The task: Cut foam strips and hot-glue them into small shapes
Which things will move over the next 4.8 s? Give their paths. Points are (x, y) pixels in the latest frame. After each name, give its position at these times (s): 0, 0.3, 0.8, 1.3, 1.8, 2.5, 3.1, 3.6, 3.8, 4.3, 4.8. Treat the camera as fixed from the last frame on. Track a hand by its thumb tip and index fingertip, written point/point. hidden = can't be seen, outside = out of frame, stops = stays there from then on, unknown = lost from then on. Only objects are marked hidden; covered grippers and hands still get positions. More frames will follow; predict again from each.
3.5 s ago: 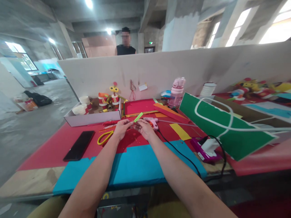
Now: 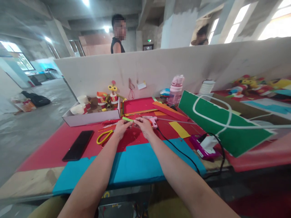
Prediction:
light green foam strip: (128, 120) (127, 119) (128, 119) (129, 119) (129, 118) (131, 116) stops

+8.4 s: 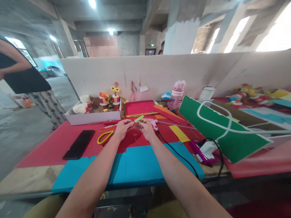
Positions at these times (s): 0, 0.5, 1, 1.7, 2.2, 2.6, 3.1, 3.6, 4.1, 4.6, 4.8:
light green foam strip: (139, 119) (135, 126) (133, 128) (136, 125) (135, 125) (136, 125) (135, 124) (137, 123) (138, 121) (134, 122) (133, 124)

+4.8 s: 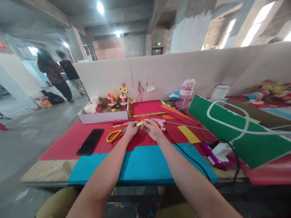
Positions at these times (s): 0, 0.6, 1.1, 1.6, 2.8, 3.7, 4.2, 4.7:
light green foam strip: (140, 124) (135, 129) (140, 123) (137, 128) (134, 136) (138, 124) (134, 134) (138, 127)
left hand: (143, 124)/(141, 127) (138, 117)/(144, 122) (138, 117)/(147, 122) (137, 116)/(143, 124) (137, 117)/(146, 124) (135, 116)/(145, 121) (138, 116)/(149, 121) (135, 115)/(146, 119)
right hand: (143, 122)/(143, 122) (138, 126)/(139, 126) (143, 123)/(143, 123) (141, 124)/(141, 124) (137, 131)/(136, 131) (143, 122)/(143, 121) (136, 131)/(135, 130) (142, 124)/(141, 124)

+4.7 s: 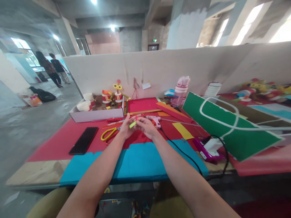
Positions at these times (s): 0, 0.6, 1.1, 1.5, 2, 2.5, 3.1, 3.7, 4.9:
light green foam strip: (133, 125) (135, 119) (137, 115) (136, 116) (136, 116) (136, 115) (138, 115) (135, 116) (136, 117)
left hand: (130, 113)/(141, 116) (135, 117)/(141, 118) (138, 119)/(139, 119) stops
right hand: (137, 122)/(136, 122) (140, 118)/(140, 116) (139, 118)/(143, 119) (139, 120)/(140, 120) (141, 117)/(141, 119) (139, 119)/(140, 118) (140, 118)/(141, 118) (139, 118)/(140, 119) (138, 120)/(139, 120)

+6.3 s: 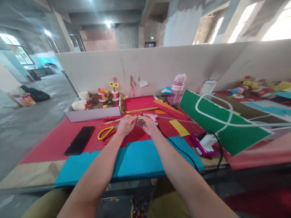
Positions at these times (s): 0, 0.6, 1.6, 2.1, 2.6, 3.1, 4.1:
light green foam strip: (139, 117) (137, 116) (136, 117) (136, 117) (136, 118) (136, 117) (130, 119)
left hand: (136, 120)/(139, 118) (138, 119)/(139, 119) (137, 119)/(134, 123) (138, 118)/(138, 119) (136, 118)/(136, 117) (136, 118)/(135, 118) (134, 119)/(133, 118)
right hand: (138, 115)/(139, 117) (138, 115)/(139, 115) (137, 117)/(139, 116) (137, 116)/(139, 116) (136, 117)/(137, 116) (136, 117)/(137, 117) (154, 120)/(156, 120)

